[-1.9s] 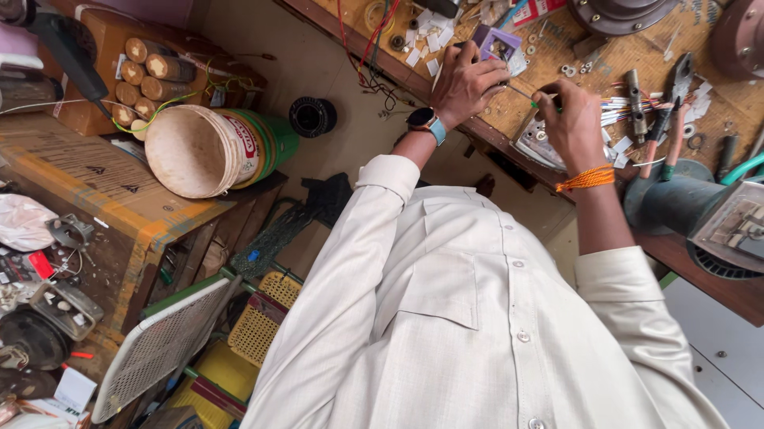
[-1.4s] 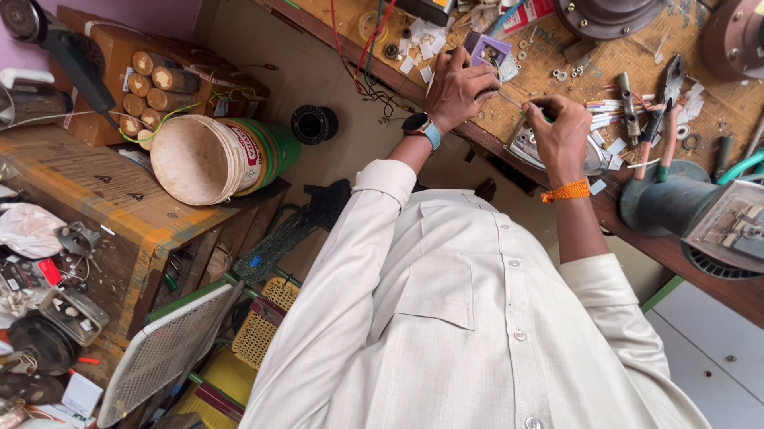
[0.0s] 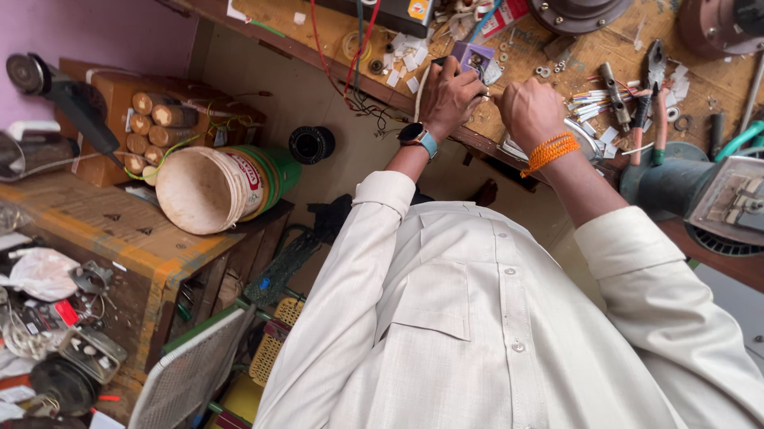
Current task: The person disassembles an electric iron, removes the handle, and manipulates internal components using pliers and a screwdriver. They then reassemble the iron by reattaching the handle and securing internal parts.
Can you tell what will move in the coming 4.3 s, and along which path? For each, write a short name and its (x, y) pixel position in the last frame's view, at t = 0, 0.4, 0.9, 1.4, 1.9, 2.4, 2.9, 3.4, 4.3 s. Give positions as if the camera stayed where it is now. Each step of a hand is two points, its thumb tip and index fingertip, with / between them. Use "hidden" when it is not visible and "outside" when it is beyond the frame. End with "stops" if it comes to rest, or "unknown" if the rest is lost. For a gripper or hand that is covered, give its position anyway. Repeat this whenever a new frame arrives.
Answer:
purple iron handle: (470, 61) (470, 60) (470, 61) (468, 63) (477, 73) (475, 89) (467, 94) (461, 92) (438, 112)
green-handled screwdriver: (499, 101) (503, 94) (502, 91) (528, 84) (508, 84) (508, 90) (602, 74) (626, 68) (503, 95)
white knotted cord: (421, 92) (421, 93) (421, 94) (418, 100) (415, 107) hidden hidden hidden hidden
small cream-colored connector piece: hidden hidden hidden (480, 96) (500, 79) (501, 90) (592, 67) (612, 65) (611, 66)
left hand: (489, 96)/(487, 88) (488, 96)/(486, 86) (488, 100)/(487, 88) (485, 98)/(483, 85) (474, 88)/(487, 67) (481, 82)/(495, 71) (486, 71)/(484, 62) (465, 77)/(446, 47) (424, 101)/(446, 107)
right hand: (491, 97)/(517, 106) (497, 94)/(524, 95) (490, 95)/(511, 69) (511, 95)/(518, 84) (491, 77)/(489, 85) (497, 84)/(491, 91) (581, 54)/(582, 53) (610, 53)/(610, 47) (482, 100)/(476, 93)

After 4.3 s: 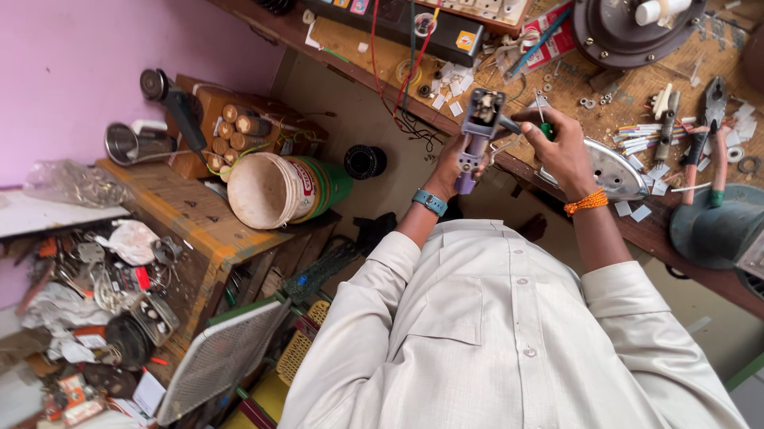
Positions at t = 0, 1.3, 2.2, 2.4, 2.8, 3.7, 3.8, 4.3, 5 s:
purple iron handle: (477, 135) (506, 131) (525, 149) (523, 140) (458, 120) (496, 118) stops
green-handled screwdriver: (546, 124) (568, 134) (574, 135) (590, 148) (633, 127) (622, 135) (617, 131) (619, 125) (604, 157)
white knotted cord: hidden (538, 108) (565, 142) (564, 114) (564, 106) (589, 80) (586, 78) (576, 86) (578, 103)
left hand: (466, 124)/(488, 132) (488, 120)/(503, 111) (525, 135)/(521, 107) (518, 128)/(520, 99) (456, 115)/(444, 74) (574, 111)/(593, 86) (578, 113)/(591, 89) (569, 115)/(575, 90) (568, 134)/(575, 120)
right hand: (523, 127)/(519, 120) (553, 118)/(562, 118) (570, 119)/(572, 101) (583, 132)/(582, 113) (608, 119)/(600, 125) (589, 118)/(589, 104) (582, 119)/(582, 104) (580, 118)/(578, 112) (579, 137)/(575, 134)

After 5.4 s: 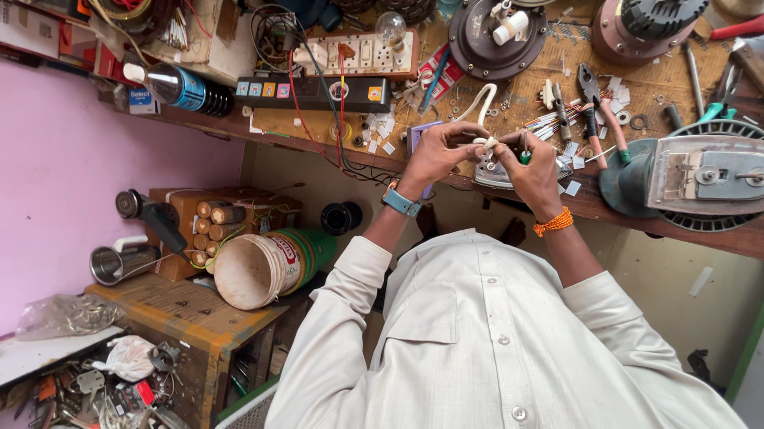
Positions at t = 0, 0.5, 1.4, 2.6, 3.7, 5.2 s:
purple iron handle: (421, 145) (421, 145) (421, 145) (421, 145) (421, 145) (363, 204)
green-handled screwdriver: (525, 154) (537, 147) (547, 165) (527, 186) (502, 163) hidden
white knotted cord: (486, 124) (493, 133) (500, 143) (496, 156) (484, 129) (405, 225)
left hand: (482, 149)/(487, 133) (478, 161)/(482, 140) (486, 155)/(496, 147) (481, 145)/(490, 120) (469, 131)/(475, 126) (360, 213)/(353, 179)
right hand: (496, 146)/(499, 145) (502, 141)/(503, 142) (508, 160)/(517, 160) (511, 170)/(517, 160) (483, 167)/(491, 151) (382, 207)/(360, 181)

